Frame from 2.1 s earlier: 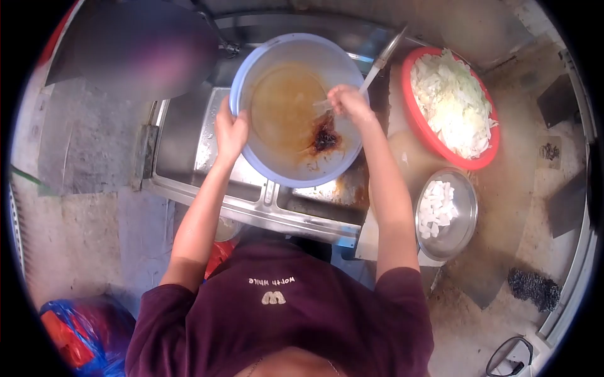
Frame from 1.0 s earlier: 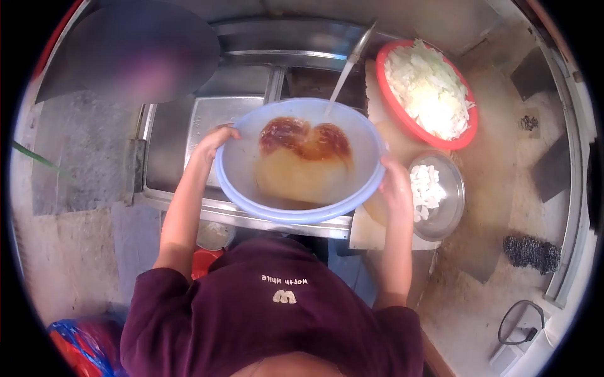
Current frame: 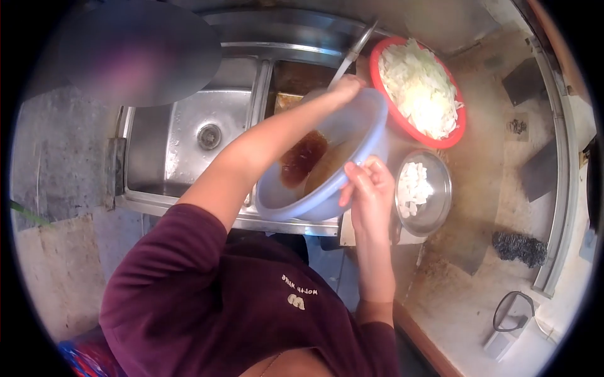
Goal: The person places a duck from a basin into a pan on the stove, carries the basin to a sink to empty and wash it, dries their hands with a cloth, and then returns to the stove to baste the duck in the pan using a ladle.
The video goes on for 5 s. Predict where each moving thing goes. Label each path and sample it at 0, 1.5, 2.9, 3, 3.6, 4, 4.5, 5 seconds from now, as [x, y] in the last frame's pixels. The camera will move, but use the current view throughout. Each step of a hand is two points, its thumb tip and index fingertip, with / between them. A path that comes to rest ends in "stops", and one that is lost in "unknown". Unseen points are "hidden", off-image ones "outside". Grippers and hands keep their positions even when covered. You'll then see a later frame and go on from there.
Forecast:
light blue plastic basin: [323, 156] [262, 104] [305, 100] [306, 108] [272, 109] [296, 142] [321, 144] [325, 141]
left hand: [359, 76]/[364, 84] [241, 61]/[245, 46] [265, 81]/[262, 65] [277, 90]/[276, 75] [210, 73]/[221, 68] [221, 102]/[226, 103] [365, 111]/[380, 95] [369, 122]/[365, 118]
right hand: [350, 165]/[354, 169] [311, 110]/[308, 115] [315, 142]/[320, 126] [278, 156]/[278, 150] [326, 104]/[339, 85] [368, 137]/[366, 131] [376, 158]/[375, 152] [372, 154]/[376, 152]

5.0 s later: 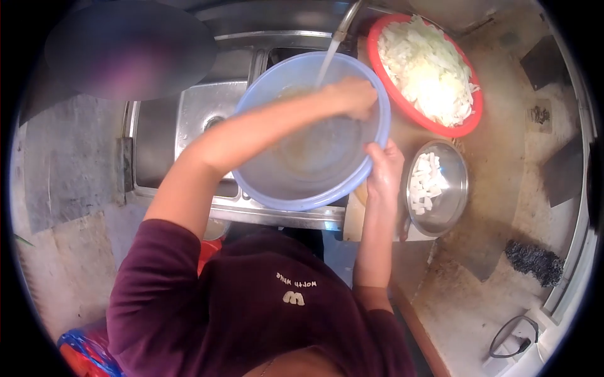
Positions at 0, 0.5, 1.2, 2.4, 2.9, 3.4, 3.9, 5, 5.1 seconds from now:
light blue plastic basin: [311, 132] [317, 120] [316, 120] [316, 127] [318, 129] [258, 121] [278, 97] [138, 117] [159, 134]
left hand: [366, 109]/[362, 103] [371, 87]/[369, 89] [271, 93]/[272, 68] [331, 203]/[336, 181] [250, 126]/[243, 122] [183, 89]/[181, 76] [311, 162]/[287, 105] [140, 142]/[126, 120] [140, 129]/[129, 118]
right hand: [367, 145]/[371, 142] [365, 144]/[370, 143] [359, 147]/[365, 152] [368, 148]/[370, 150] [369, 147]/[369, 147] [321, 161]/[316, 155] [297, 156]/[294, 152] [310, 89]/[307, 87] [306, 82]/[305, 82]

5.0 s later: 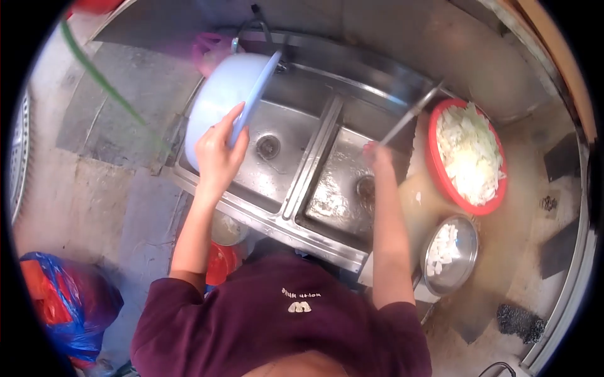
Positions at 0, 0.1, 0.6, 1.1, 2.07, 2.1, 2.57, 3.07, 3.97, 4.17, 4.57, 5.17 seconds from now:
light blue plastic basin: [229, 106] [233, 129] [249, 150] [264, 143] stops
left hand: [244, 130]/[241, 105] [231, 118]/[224, 103] [222, 162]/[219, 164] [375, 146]/[376, 146] [411, 117]/[412, 121] [411, 117]/[412, 120] [416, 119]/[407, 121] [409, 116]/[406, 118] [394, 142]/[390, 133] [360, 184]/[359, 178] [344, 187]/[347, 185] [355, 307]/[354, 305]
right hand: [371, 143]/[369, 141] [370, 136]/[369, 136] [381, 131]/[371, 139] [382, 148]/[384, 146] [388, 207]/[389, 202] [395, 206]/[396, 201] [456, 157]/[465, 163] [486, 162]/[491, 168] [388, 180]/[390, 182] [371, 212]/[373, 222] [337, 322]/[332, 321] [237, 339]/[234, 337]

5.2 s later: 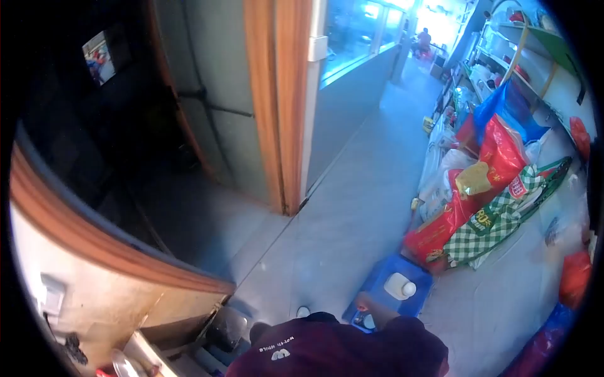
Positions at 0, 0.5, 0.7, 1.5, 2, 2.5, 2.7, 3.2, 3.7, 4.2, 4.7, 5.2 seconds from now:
left hand: [203, 358]/[205, 358] [257, 259]/[256, 263] [312, 191]/[310, 195] [353, 144]/[352, 146] [369, 130]/[367, 134] [385, 233]/[388, 234] [353, 250]/[356, 251] [215, 247]/[208, 260] [68, 283]/[68, 298] [154, 276]/[147, 282] [354, 136]/[352, 137] [354, 131]/[350, 133]
right hand: [355, 300]/[357, 303] [362, 200]/[362, 205] [392, 232]/[393, 234] [422, 137]/[421, 138] [411, 135]/[411, 136] [370, 142]/[371, 144] [362, 159]/[364, 161] [317, 169]/[319, 169] [303, 179]/[307, 181] [365, 187]/[366, 191] [405, 158]/[405, 160] [422, 148]/[422, 150]

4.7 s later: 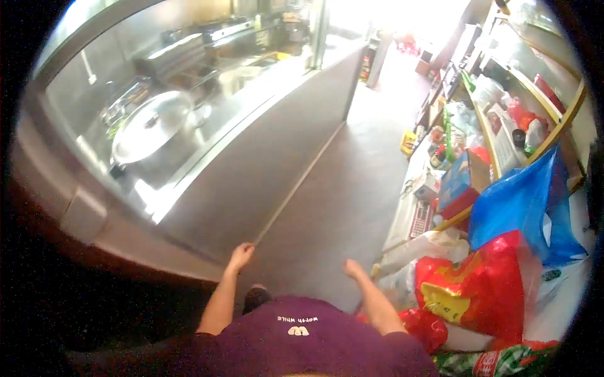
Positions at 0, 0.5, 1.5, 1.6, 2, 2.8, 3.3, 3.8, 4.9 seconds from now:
left hand: [251, 250]/[251, 248] [281, 203]/[276, 204] [348, 125]/[343, 128] [353, 115]/[350, 118] [387, 77]/[386, 79] [363, 80]/[363, 82] [347, 52]/[347, 54] [341, 57]/[341, 58] [327, 40]/[326, 40]
right hand: [342, 266]/[343, 266] [383, 224]/[383, 227] [416, 111]/[415, 113] [416, 123]/[415, 126] [418, 127]/[417, 129] [392, 71]/[392, 72] [385, 65]/[385, 66] [357, 43]/[357, 44] [362, 25]/[363, 25]

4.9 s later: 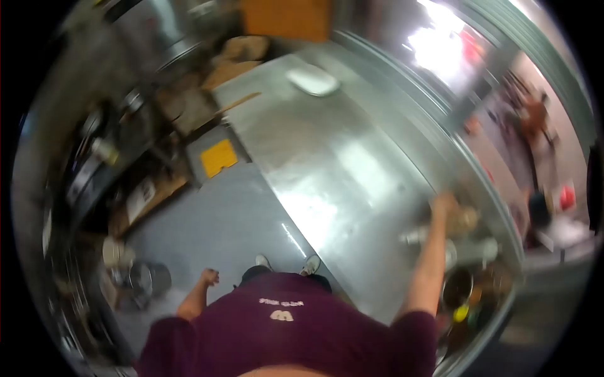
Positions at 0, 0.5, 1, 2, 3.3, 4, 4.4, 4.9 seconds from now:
white cloth: hidden [422, 193] [171, 216] [202, 156] [231, 146] [267, 187] [231, 162] [257, 181]
left hand: [218, 279]/[219, 275] [253, 219]/[253, 221] [230, 199]/[230, 197] [187, 147]/[189, 142] [244, 140]/[239, 129] [268, 200]/[273, 183] [236, 169]/[240, 157] [261, 190]/[268, 179]
right hand: [438, 200]/[444, 197] [420, 187]/[426, 178] [179, 218]/[174, 198] [200, 140]/[203, 142] [223, 140]/[223, 133] [235, 159]/[234, 157] [233, 161]/[232, 157] [247, 166]/[247, 162]

